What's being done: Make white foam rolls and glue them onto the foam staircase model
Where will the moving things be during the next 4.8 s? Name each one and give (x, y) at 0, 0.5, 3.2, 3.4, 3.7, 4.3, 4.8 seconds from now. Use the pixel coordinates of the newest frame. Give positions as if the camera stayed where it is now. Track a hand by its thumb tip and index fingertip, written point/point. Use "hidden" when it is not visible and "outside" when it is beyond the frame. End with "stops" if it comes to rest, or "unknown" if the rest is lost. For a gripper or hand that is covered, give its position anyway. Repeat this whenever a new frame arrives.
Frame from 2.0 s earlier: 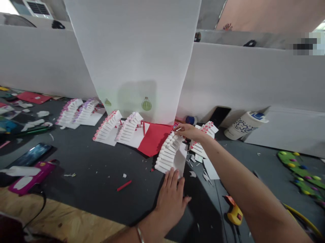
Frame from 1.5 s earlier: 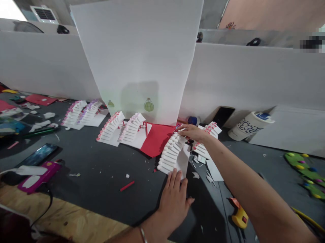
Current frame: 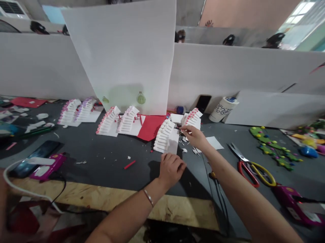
left hand: (186, 164)/(184, 166) (161, 118)/(162, 119) unknown
right hand: (183, 132)/(179, 130) (172, 124)/(170, 125) (232, 158)/(228, 156) (226, 160)/(223, 159) (191, 168)/(186, 164) (166, 161)/(161, 157) (165, 160)/(161, 158)

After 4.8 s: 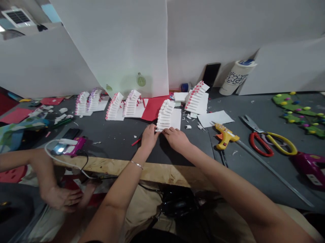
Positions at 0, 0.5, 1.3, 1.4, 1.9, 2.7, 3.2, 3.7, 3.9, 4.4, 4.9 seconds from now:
small white foam roll: (156, 130) (169, 133) (193, 130) (194, 130) (191, 134) (191, 133) (189, 134) (189, 133) (190, 135) (190, 134) (185, 128)
left hand: (158, 132)/(158, 130) (169, 138)/(168, 138) (193, 132)/(190, 131) (193, 133)/(190, 133) (189, 136)/(188, 136) (190, 136)/(191, 135) (187, 137)/(189, 139) (190, 135)/(189, 135) (189, 137)/(190, 138) (190, 136)/(191, 137) (186, 129)/(183, 131)
right hand: (166, 136)/(163, 135) (172, 133)/(165, 131) (194, 132)/(192, 133) (194, 133)/(192, 134) (193, 134)/(191, 133) (191, 134)/(191, 135) (190, 135)/(190, 137) (192, 133)/(191, 135) (191, 134)/(190, 135) (193, 133)/(192, 136) (216, 136)/(218, 141)

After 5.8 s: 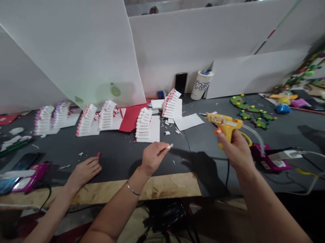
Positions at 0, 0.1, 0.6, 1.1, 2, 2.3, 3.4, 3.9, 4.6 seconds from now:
yellow hot glue gun: (226, 125) (232, 123) (227, 140) (206, 158) (205, 159) (211, 157) (189, 138) stops
small white foam roll: (170, 146) (169, 147) (169, 151) (170, 152) (170, 153) (168, 151) (173, 153) (172, 151) (172, 148)
left hand: (168, 149)/(168, 148) (168, 149)/(168, 148) (165, 156)/(171, 155) (165, 158)/(171, 157) (165, 159)/(171, 158) (165, 157)/(170, 155) (170, 159)/(174, 157) (169, 157)/(174, 154) (173, 151)/(170, 143)
right hand: (217, 133)/(218, 133) (225, 131)/(223, 133) (208, 147)/(205, 145) (191, 165)/(200, 166) (189, 164)/(203, 166) (196, 165)/(206, 164) (177, 153)/(175, 153) (176, 154)/(174, 154) (175, 151)/(174, 150)

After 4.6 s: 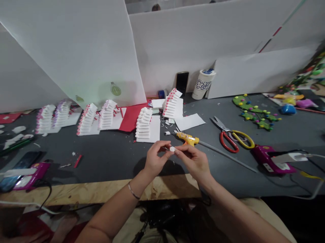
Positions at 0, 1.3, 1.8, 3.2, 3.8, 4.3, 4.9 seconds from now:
yellow hot glue gun: (189, 139) (190, 141) (192, 137) hidden (192, 154) (191, 154) (195, 150)
small white foam roll: (172, 149) (169, 143) (166, 142) (164, 142) stops
left hand: (173, 152)/(170, 143) (170, 145)/(169, 143) (168, 145)/(167, 142) (165, 143)/(166, 142) stops
right hand: (175, 152)/(174, 151) (188, 149)/(194, 152) (192, 142)/(195, 144) unknown

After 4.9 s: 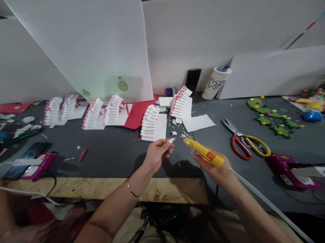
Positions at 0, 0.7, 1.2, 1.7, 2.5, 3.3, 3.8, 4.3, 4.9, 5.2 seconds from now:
yellow hot glue gun: (205, 153) (208, 144) (211, 147) stops
small white foam roll: (172, 140) (173, 146) (175, 150) (177, 152) (177, 154) (179, 152) (179, 151) (176, 150) (136, 141) (138, 141)
left hand: (173, 143)/(172, 142) (175, 149)/(174, 144) (178, 153)/(175, 151) (181, 155)/(177, 152) (184, 157)/(175, 155) (182, 157)/(179, 153) (180, 154)/(177, 151) (179, 154)/(176, 150) (136, 144)/(136, 143) (139, 144)/(137, 143)
right hand: (193, 155)/(196, 158) (206, 148)/(208, 154) (199, 153)/(191, 148) (194, 158)/(180, 151) (183, 162)/(177, 155) (182, 152)/(178, 151) (181, 154)/(179, 151) (179, 154)/(176, 154) (157, 149)/(153, 142) (154, 153)/(151, 144)

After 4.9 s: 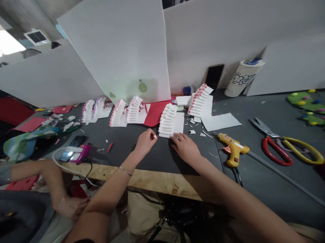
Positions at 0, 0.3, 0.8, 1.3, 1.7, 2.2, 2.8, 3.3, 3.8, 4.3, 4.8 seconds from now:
left hand: (155, 139)/(154, 138) (157, 139)/(155, 138) (159, 138)/(158, 137) (160, 138)/(159, 136) (160, 137)/(158, 135) (159, 136)/(158, 136) (159, 135)/(159, 136) (159, 135)/(158, 135) (158, 135)/(158, 135) (157, 134)/(156, 132) (187, 154)/(185, 142)
right hand: (174, 144)/(170, 138) (171, 148)/(169, 140) (171, 148)/(168, 140) (171, 148)/(169, 140) (171, 148)/(169, 140) (171, 148)/(169, 140) (171, 148)/(169, 140) (171, 148)/(169, 140) (171, 149)/(169, 140) (171, 149)/(169, 140) (197, 128)/(198, 127)

